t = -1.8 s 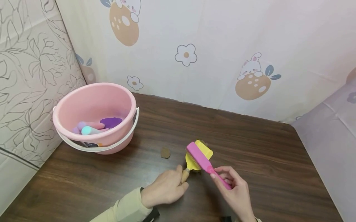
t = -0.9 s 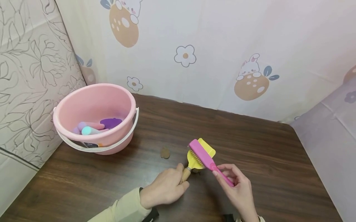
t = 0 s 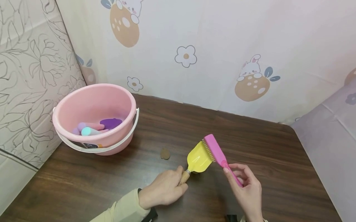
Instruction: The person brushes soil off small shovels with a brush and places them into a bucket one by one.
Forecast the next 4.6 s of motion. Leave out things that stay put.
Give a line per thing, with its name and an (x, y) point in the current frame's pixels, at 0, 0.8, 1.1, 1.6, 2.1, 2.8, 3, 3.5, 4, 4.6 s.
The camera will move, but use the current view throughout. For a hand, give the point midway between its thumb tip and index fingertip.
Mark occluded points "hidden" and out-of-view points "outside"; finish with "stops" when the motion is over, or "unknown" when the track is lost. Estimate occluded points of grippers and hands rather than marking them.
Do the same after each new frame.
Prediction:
yellow shovel with wooden handle: (195, 162) (192, 164) (193, 163) (199, 165) (195, 159) (180, 142) (174, 136) (148, 119) (121, 110) (101, 107)
pink brush: (221, 158) (207, 166) (209, 164) (228, 157) (227, 157) (226, 157) (226, 157) (225, 157) (224, 158) (222, 159)
left hand: (188, 185) (189, 182) (188, 184) (189, 189) (186, 182) (174, 167) (168, 161) (146, 144) (119, 134) (90, 130)
right hand: (234, 170) (221, 177) (223, 174) (239, 168) (239, 168) (238, 167) (238, 168) (238, 168) (236, 168) (234, 169)

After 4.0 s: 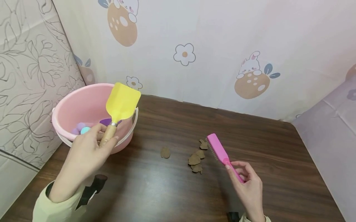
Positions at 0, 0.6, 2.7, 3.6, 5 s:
yellow shovel with wooden handle: (119, 110) (99, 107) hidden (109, 122) hidden
left hand: (118, 134) (89, 130) unknown

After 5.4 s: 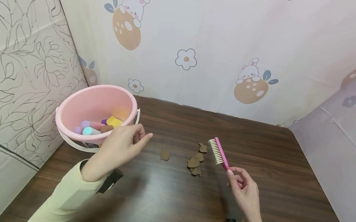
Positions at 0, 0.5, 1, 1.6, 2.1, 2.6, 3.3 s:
pink brush: (223, 160) (224, 161) (225, 162) (227, 166) (225, 169) stops
left hand: (151, 140) (158, 148) (156, 149) (155, 151) (155, 152) stops
right hand: (235, 172) (235, 172) (236, 175) (235, 177) (236, 178) (235, 178) (232, 181)

